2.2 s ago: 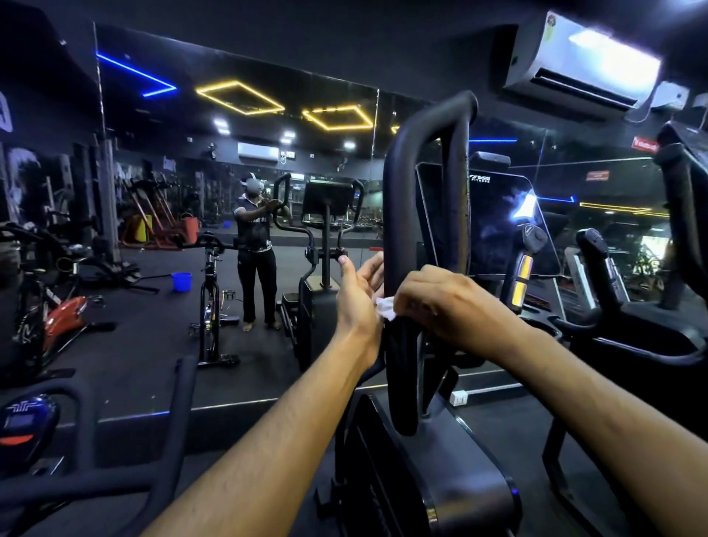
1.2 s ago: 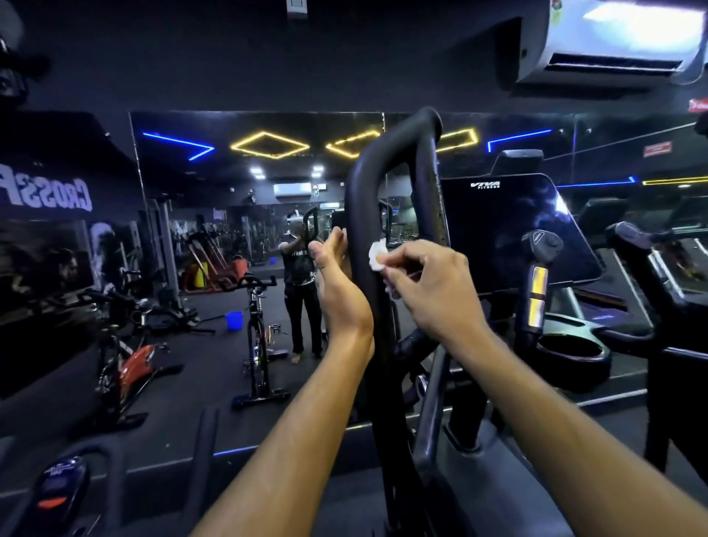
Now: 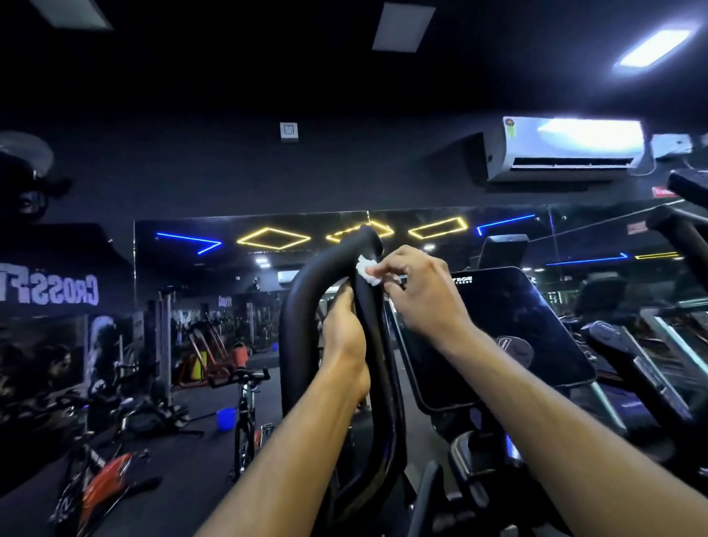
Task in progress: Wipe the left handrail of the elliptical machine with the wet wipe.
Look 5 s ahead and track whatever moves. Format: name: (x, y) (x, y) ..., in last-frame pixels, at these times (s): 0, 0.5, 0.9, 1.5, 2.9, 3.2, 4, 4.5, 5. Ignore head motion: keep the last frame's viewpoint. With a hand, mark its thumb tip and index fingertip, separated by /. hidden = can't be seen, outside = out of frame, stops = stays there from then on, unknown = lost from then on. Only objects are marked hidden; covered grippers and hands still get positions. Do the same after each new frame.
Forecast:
white wet wipe: (367, 270) (371, 285) (371, 295) (370, 279) (382, 351) (378, 367) (388, 420) (397, 440) (393, 498)
left hand: (354, 283)/(386, 288) (356, 289)/(386, 292) (331, 292)/(371, 289) (327, 291)/(372, 289) (327, 291)/(366, 289) (329, 290)/(363, 287) (319, 344)/(363, 331) (321, 349)/(362, 332) (321, 354)/(360, 338)
right hand: (388, 279)/(373, 272) (390, 293)/(378, 283) (389, 303)/(376, 294) (385, 287)/(373, 277) (401, 353)/(384, 344) (393, 371)/(380, 364) (411, 424)/(390, 411) (416, 438)/(400, 428) (417, 514)/(396, 501)

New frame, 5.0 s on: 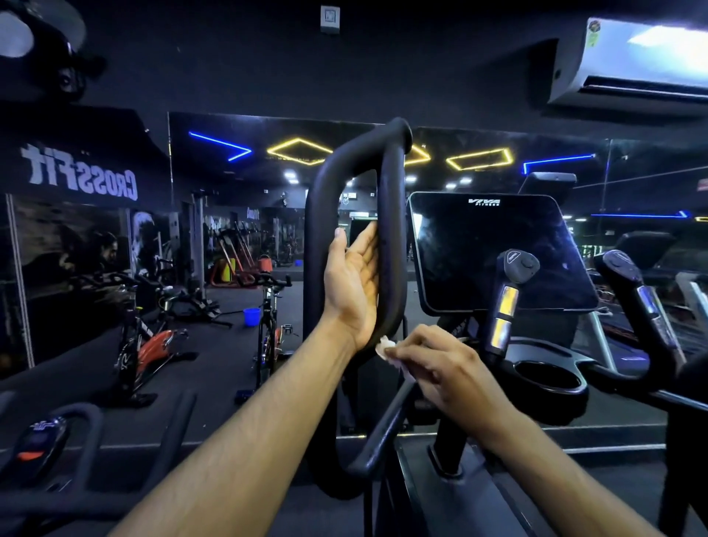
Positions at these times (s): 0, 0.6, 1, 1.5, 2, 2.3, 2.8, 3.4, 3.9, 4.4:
white wet wipe: (386, 350) (378, 164) (383, 176) (377, 201) (371, 228) (369, 247) (368, 267) (368, 314) (336, 381) (369, 325)
left hand: (341, 231)/(378, 228) (339, 174)/(341, 149) (305, 178)/(310, 158) (308, 218)/(354, 230) (298, 236)/(351, 250) (291, 245)/(347, 260) (288, 251)/(347, 272) (287, 252)/(343, 275) (285, 254)/(343, 271) (286, 260)/(342, 275)
right hand: (403, 363)/(388, 351) (393, 175)/(392, 170) (403, 177)/(389, 180) (392, 200)/(385, 202) (384, 226)/(378, 227) (381, 253)/(381, 252) (381, 269)/(378, 268) (381, 326)/(373, 323) (340, 373)/(332, 356) (376, 328)/(372, 328)

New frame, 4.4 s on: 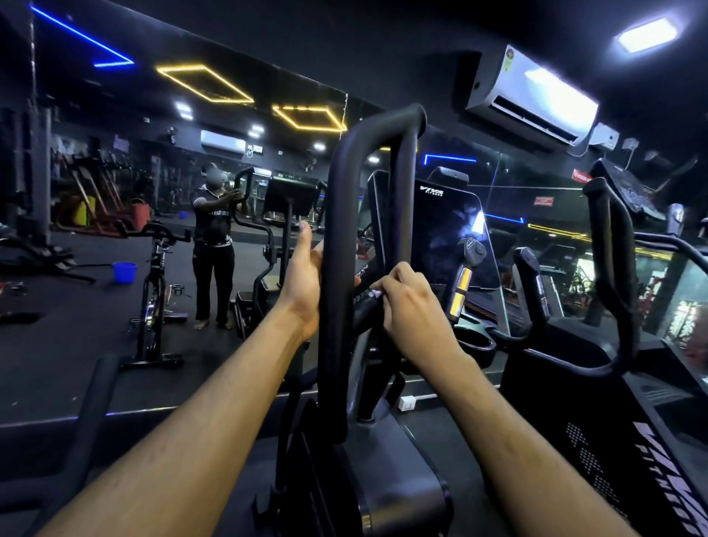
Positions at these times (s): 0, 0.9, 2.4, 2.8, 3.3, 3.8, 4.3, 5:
white wet wipe: (376, 292) (370, 299) (361, 400) (342, 443) (327, 482) (339, 506) (348, 501) (388, 388)
left hand: (304, 223)/(359, 245) (288, 258)/(325, 256) (324, 382)/(325, 372) (341, 448)/(341, 437) (311, 475)/(311, 464) (330, 519)/(330, 497) (348, 523)/(340, 483) (312, 410)/(314, 395)
right hand: (384, 296)/(378, 296) (389, 306)/(375, 293) (373, 395)/(371, 390) (342, 454)/(342, 432) (332, 490)/(336, 468) (341, 492)/(358, 500) (346, 479)/(348, 467) (388, 394)/(387, 377)

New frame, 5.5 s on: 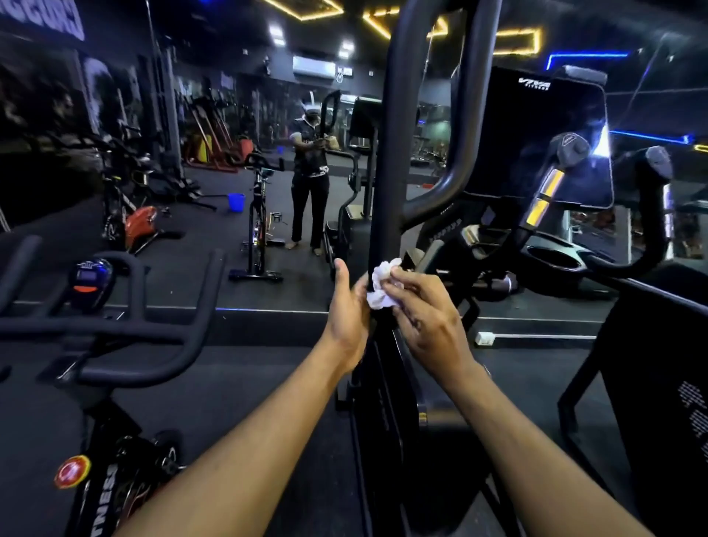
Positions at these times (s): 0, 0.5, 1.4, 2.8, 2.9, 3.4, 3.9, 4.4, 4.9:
white wet wipe: (384, 285) (394, 282) (387, 249) (382, 240) (372, 250) (394, 327) (384, 325) (395, 333) (393, 277)
left hand: (336, 261)/(391, 264) (335, 265)/(383, 268) (328, 272)/(390, 278) (330, 268)/(387, 280) (327, 266)/(386, 283) (322, 266)/(382, 281) (336, 269)/(385, 286) (345, 284)/(394, 298) (320, 252)/(362, 256)
right hand: (394, 294)/(388, 278) (403, 286)/(399, 278) (402, 258)/(377, 245) (402, 243)/(390, 231) (393, 248)/(379, 245) (406, 324)/(396, 312) (389, 333)/(392, 320) (390, 333)/(397, 325) (399, 275)/(401, 266)

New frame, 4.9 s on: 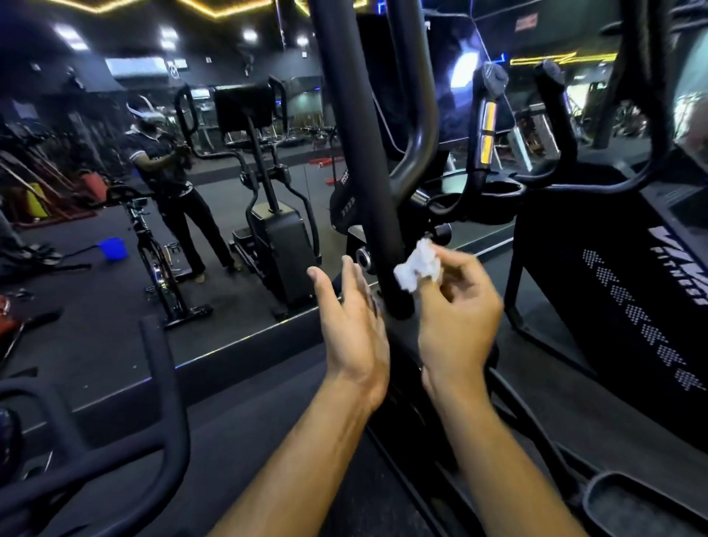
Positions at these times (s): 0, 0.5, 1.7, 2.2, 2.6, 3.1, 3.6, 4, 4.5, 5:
white wet wipe: (418, 267) (417, 269) outside (394, 80) (401, 162) outside outside outside (389, 141) (394, 120)
left hand: (316, 272)/(351, 256) (340, 214)/(350, 191) (309, 54)/(300, 19) (307, 46)/(329, 26) (303, 63)/(324, 37) outside outside outside outside outside
right hand: (423, 261)/(424, 251) (430, 280)/(415, 264) outside (402, 118)/(407, 126) (402, 160)/(406, 178) outside outside (369, 15)/(345, 0) (402, 160)/(380, 165) outside

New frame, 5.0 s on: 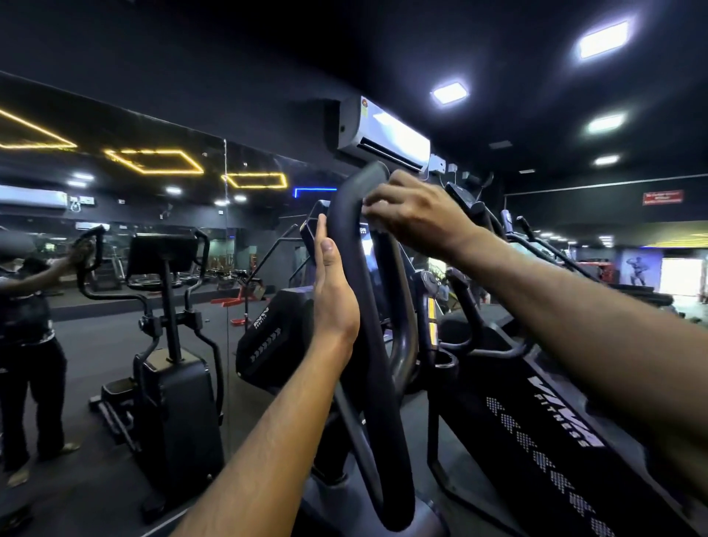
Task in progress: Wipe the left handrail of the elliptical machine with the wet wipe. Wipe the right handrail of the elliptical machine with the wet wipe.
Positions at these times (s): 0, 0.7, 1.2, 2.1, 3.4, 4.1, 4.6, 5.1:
white wet wipe: (390, 325) (390, 302) (419, 398) outside (334, 432) (297, 387) (314, 312) (340, 160)
left hand: (322, 238)/(320, 213) (326, 261)/(325, 236) (341, 342)/(351, 316) outside (327, 426)/(336, 415) (303, 383)/(306, 372) (325, 305)/(320, 288) (367, 236)/(386, 225)
right hand: (374, 210)/(376, 213) (403, 321)/(386, 321) (422, 401)/(404, 394) outside (337, 430)/(337, 424) (305, 377)/(306, 378) (310, 304)/(322, 299) (343, 165)/(342, 165)

